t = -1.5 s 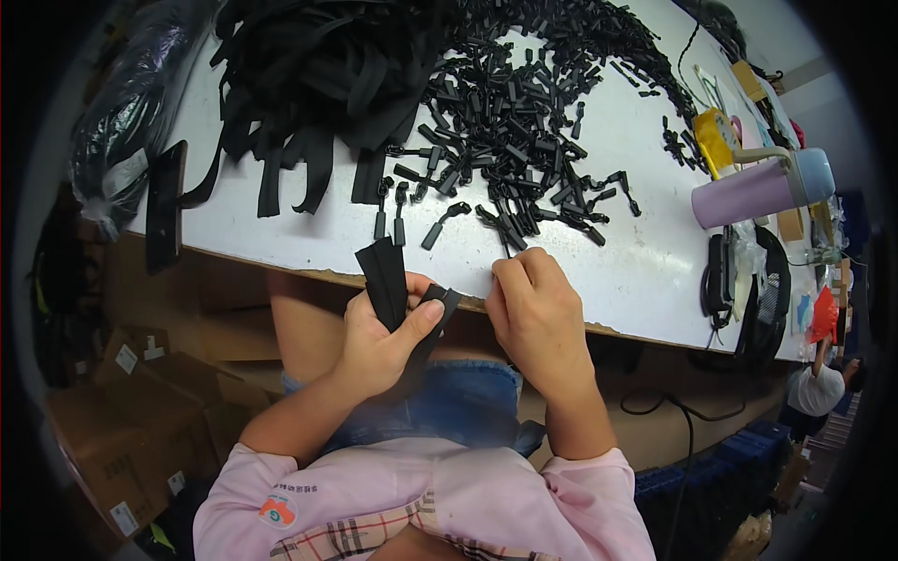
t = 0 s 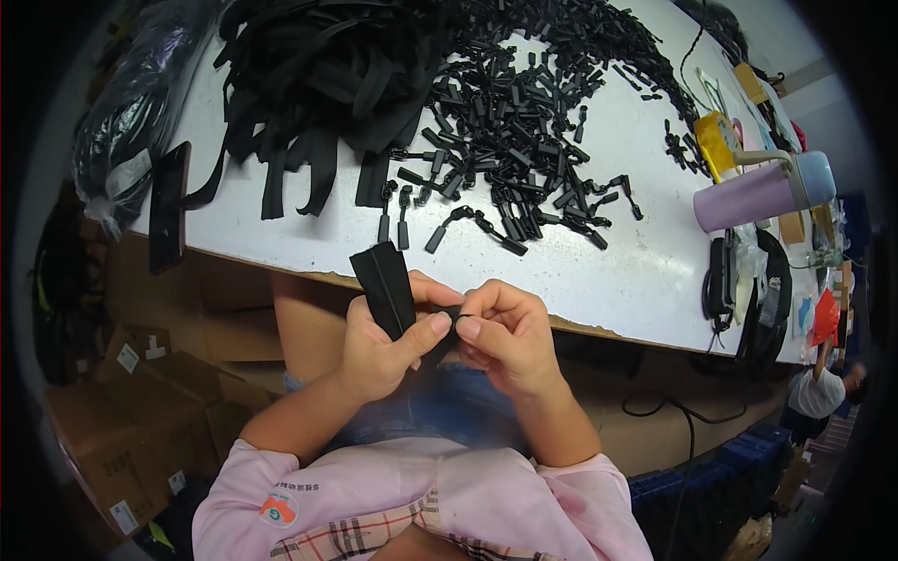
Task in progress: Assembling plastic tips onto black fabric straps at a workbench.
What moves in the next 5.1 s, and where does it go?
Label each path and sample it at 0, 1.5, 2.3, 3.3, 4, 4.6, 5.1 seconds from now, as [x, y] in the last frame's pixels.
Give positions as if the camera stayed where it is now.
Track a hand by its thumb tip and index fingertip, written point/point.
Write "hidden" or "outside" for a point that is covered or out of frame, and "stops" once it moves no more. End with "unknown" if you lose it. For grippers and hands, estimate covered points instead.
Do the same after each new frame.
bunch of black fabric zipper straps: [401, 306] [392, 326] [414, 327] [401, 298] [405, 308] [400, 315] [404, 317]
black zipper slider with plastic pull: [502, 237] [502, 237] [502, 237] [484, 229] [448, 275] [446, 286] [449, 285]
left hand: [443, 317]/[448, 297] [435, 332]/[446, 312] [444, 337]/[451, 321] [420, 298]/[433, 292] [443, 315]/[441, 305] [439, 324]/[445, 305] [441, 323]/[449, 300]
right hand: [467, 319]/[468, 316] [455, 333]/[458, 324] [449, 316]/[456, 292] [482, 232]/[495, 221] [469, 308]/[459, 298] [461, 320]/[461, 319] [460, 319]/[454, 318]

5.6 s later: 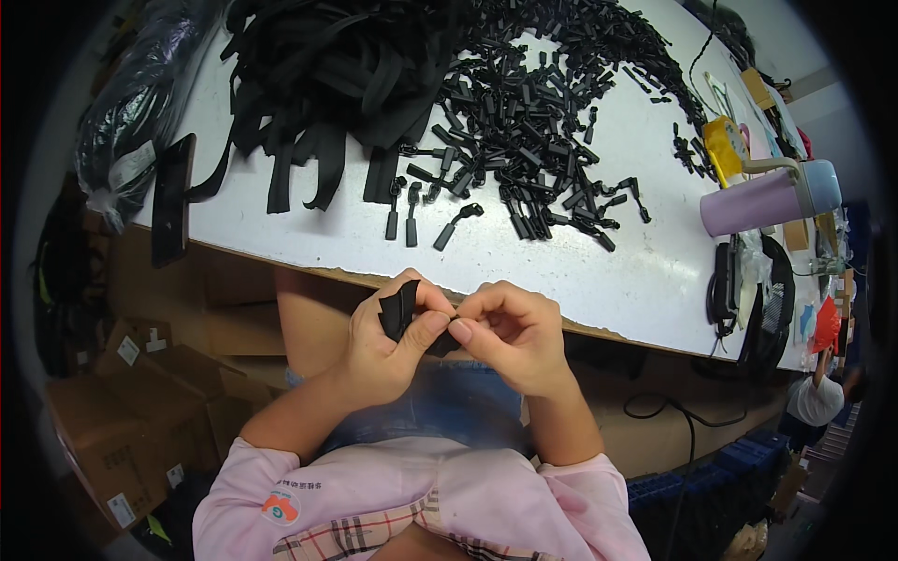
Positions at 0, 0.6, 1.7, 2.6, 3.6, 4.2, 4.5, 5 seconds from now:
bunch of black fabric zipper straps: [411, 317] [421, 313] [418, 305] [415, 310] [413, 314] [407, 311] [406, 297] [433, 321]
black zipper slider with plastic pull: [453, 226] [453, 226] [442, 266] [452, 274] [452, 276] [458, 309] hidden hidden
left hand: [445, 313]/[445, 314] [457, 341]/[451, 296] [449, 301]/[443, 289] [446, 304]/[445, 280] [446, 309]/[458, 292] [443, 311]/[445, 309] [420, 278]/[425, 288] [457, 343]/[458, 325]
right hand: [458, 326]/[467, 316] [449, 336]/[460, 324] [483, 282]/[485, 273] [461, 314]/[465, 300] [462, 313]/[459, 315] [464, 318]/[471, 308] [426, 348]/[440, 340] [454, 312]/[459, 293]

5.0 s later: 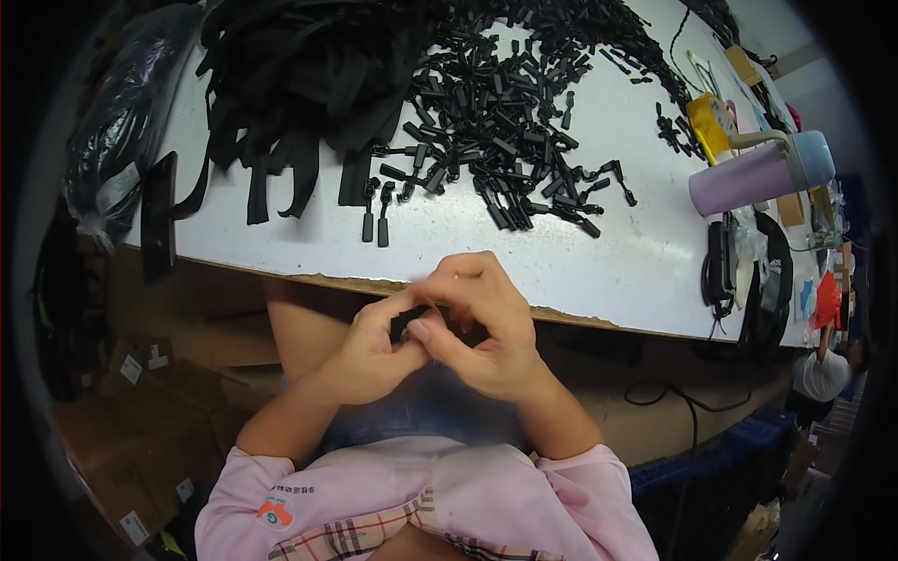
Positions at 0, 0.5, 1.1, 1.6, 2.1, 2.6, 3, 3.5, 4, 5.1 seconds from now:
bunch of black fabric zipper straps: [411, 321] [396, 314] [412, 310] [418, 313] [400, 316] [403, 325] [410, 316] [414, 330] [408, 331] [406, 339]
black zipper slider with plastic pull: hidden hidden [528, 195] [443, 273] [420, 263] [429, 267] [436, 271] [445, 297] hidden hidden
left hand: [438, 342]/[438, 323] [425, 311]/[418, 298] [428, 299]/[440, 304] [444, 313]/[445, 306] [438, 308]/[437, 285] [424, 311]/[432, 294] [427, 307]/[437, 285] [420, 312]/[431, 300] [421, 320]/[418, 312] [410, 326]/[402, 315]
right hand: [431, 311]/[434, 292] [443, 310]/[445, 311] [526, 192]/[536, 188] [488, 288]/[486, 270] [451, 305]/[451, 295] [449, 313]/[450, 310] [444, 313]/[444, 304] [438, 320]/[443, 310] [434, 331]/[443, 317] [420, 361]/[421, 342]

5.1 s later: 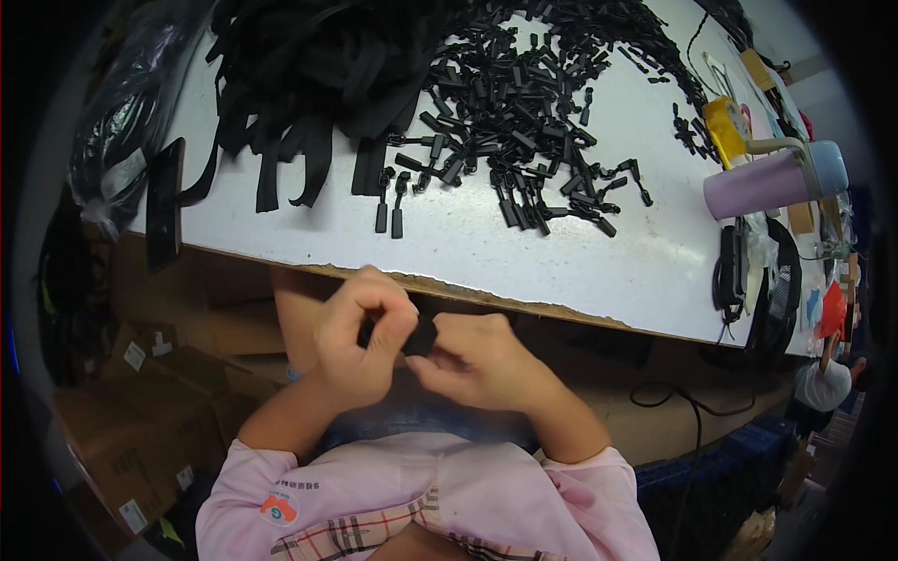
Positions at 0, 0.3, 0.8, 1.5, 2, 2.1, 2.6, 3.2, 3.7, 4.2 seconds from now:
bunch of black fabric zipper straps: [418, 334] [429, 330] [445, 325] [439, 321] [430, 334] [428, 333] [437, 327] stops
black zipper slider with plastic pull: hidden hidden hidden [520, 236] [471, 276] [473, 273] [455, 278] [457, 284] [457, 277] hidden
left hand: [423, 321]/[415, 309] [444, 353]/[444, 270] [441, 327]/[443, 309] [445, 309]/[448, 291] [447, 312]/[452, 298] [445, 311]/[450, 300] [439, 304]/[440, 275] [437, 305]/[440, 275] [444, 311]/[455, 285] [441, 327]/[438, 311]
right hand: [431, 356]/[433, 338] [415, 342]/[420, 320] [459, 324]/[459, 323] [523, 256]/[528, 243] [471, 306]/[474, 295] [469, 305]/[473, 293] [463, 304]/[472, 289] [461, 308]/[463, 298] [464, 306]/[468, 300] [457, 322]/[462, 305]

